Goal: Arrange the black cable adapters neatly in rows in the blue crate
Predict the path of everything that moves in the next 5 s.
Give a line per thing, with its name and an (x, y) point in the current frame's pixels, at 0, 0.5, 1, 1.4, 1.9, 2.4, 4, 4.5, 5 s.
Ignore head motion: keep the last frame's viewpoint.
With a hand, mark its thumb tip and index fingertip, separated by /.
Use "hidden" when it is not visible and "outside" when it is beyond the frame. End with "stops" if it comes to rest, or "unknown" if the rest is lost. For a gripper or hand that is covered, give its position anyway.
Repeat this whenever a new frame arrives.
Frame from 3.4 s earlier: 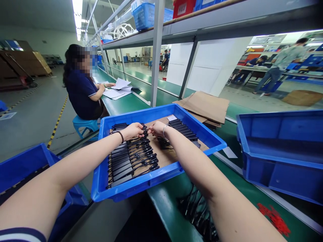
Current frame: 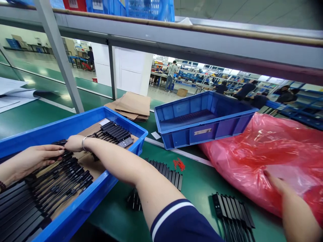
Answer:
black cable adapter: (61, 143) (63, 143) (55, 148) (57, 147) (7, 164) (7, 164) hidden hidden hidden
black cable adapter: hidden hidden hidden hidden hidden (64, 153) (58, 160) (57, 160) (54, 152)
left hand: (66, 152)/(66, 148) (67, 147)/(67, 146) (65, 149)/(63, 150) (61, 158)/(62, 149) (68, 168)/(64, 166) (62, 164)/(66, 155) (67, 153)/(62, 154) (62, 156)/(62, 155) (64, 152)/(62, 153)

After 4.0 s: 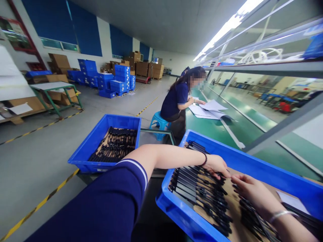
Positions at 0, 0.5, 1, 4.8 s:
black cable adapter: (222, 177) (226, 179) (232, 173) (243, 177)
left hand: (234, 182)/(231, 178) (233, 182)/(233, 181) (239, 182)/(234, 179) (248, 187)/(241, 183)
right hand: (232, 179)/(236, 183) (234, 182)/(238, 185) (241, 188)/(241, 185) unknown

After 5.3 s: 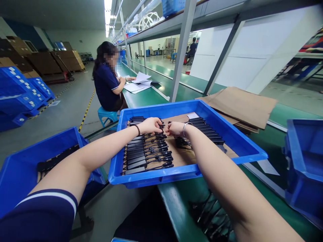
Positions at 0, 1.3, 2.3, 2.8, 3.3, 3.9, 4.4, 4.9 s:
black cable adapter: hidden (162, 130) (163, 125) (163, 124) stops
left hand: (162, 132)/(162, 127) (156, 136)/(162, 131) (165, 129)/(164, 128) (164, 129)/(163, 127) (166, 129)/(163, 129) (168, 130)/(164, 129) (166, 131)/(165, 128) (168, 127)/(165, 127)
right hand: (168, 133)/(165, 134) (166, 127)/(164, 129) (162, 122)/(166, 129) (167, 126)/(165, 125) (165, 127)/(164, 127) (164, 128)/(164, 129) (165, 129)/(167, 132) (167, 128)/(168, 130)

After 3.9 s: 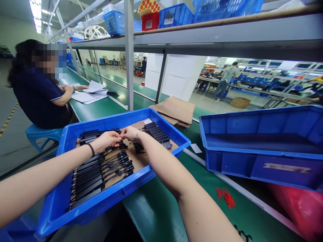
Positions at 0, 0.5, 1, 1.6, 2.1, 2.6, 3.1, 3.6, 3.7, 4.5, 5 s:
left hand: (125, 139)/(122, 138) (123, 141)/(122, 138) (124, 137)/(121, 137) (119, 156)/(123, 151) (122, 146)/(125, 144) (124, 144)/(124, 142) (125, 143)/(124, 143) (125, 144)/(125, 144) stops
right hand: (121, 138)/(122, 139) (123, 139)/(125, 141) (125, 137)/(126, 139) (124, 137)/(124, 138) (123, 136)/(124, 137) (123, 141)/(126, 141) (124, 142)/(126, 142) (127, 142)/(128, 143) (127, 143)/(129, 144) (127, 144)/(128, 145) (130, 140)/(131, 142)

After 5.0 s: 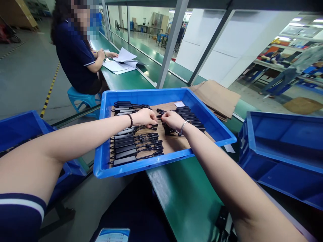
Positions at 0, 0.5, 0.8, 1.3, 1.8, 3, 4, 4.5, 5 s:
black cable adapter: hidden hidden hidden hidden hidden hidden (156, 132) (159, 129) (163, 126)
left hand: (157, 124)/(157, 122) (150, 136)/(154, 131) (150, 135)/(153, 134) (149, 129)/(157, 124) (158, 126)/(157, 125) (156, 133)/(158, 130) (154, 135)/(157, 136) unknown
right hand: (162, 119)/(163, 121) (161, 122)/(162, 123) (160, 123)/(162, 125) (159, 124)/(161, 125) (158, 124)/(160, 124) (162, 125)/(161, 125) (163, 123)/(163, 125) (164, 124)/(165, 127) (160, 128)/(160, 128)

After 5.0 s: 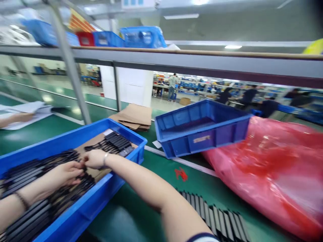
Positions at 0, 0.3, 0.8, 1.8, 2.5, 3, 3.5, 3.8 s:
black cable adapter: (82, 165) (79, 170) (80, 172) (78, 170) hidden hidden hidden hidden
black cable adapter: hidden hidden hidden hidden (81, 180) (80, 168) (84, 165) (79, 165)
left hand: (86, 169)/(83, 169) (85, 170)/(80, 170) (83, 172)/(80, 171) (83, 169)/(82, 169) (76, 189)/(79, 187) (77, 177)/(82, 167) (83, 167)/(84, 164) (84, 166)/(83, 164)
right hand: (80, 169)/(82, 168) (83, 168)/(84, 167) (83, 169)/(86, 167) (86, 167)/(85, 167) (83, 158)/(85, 164) unknown

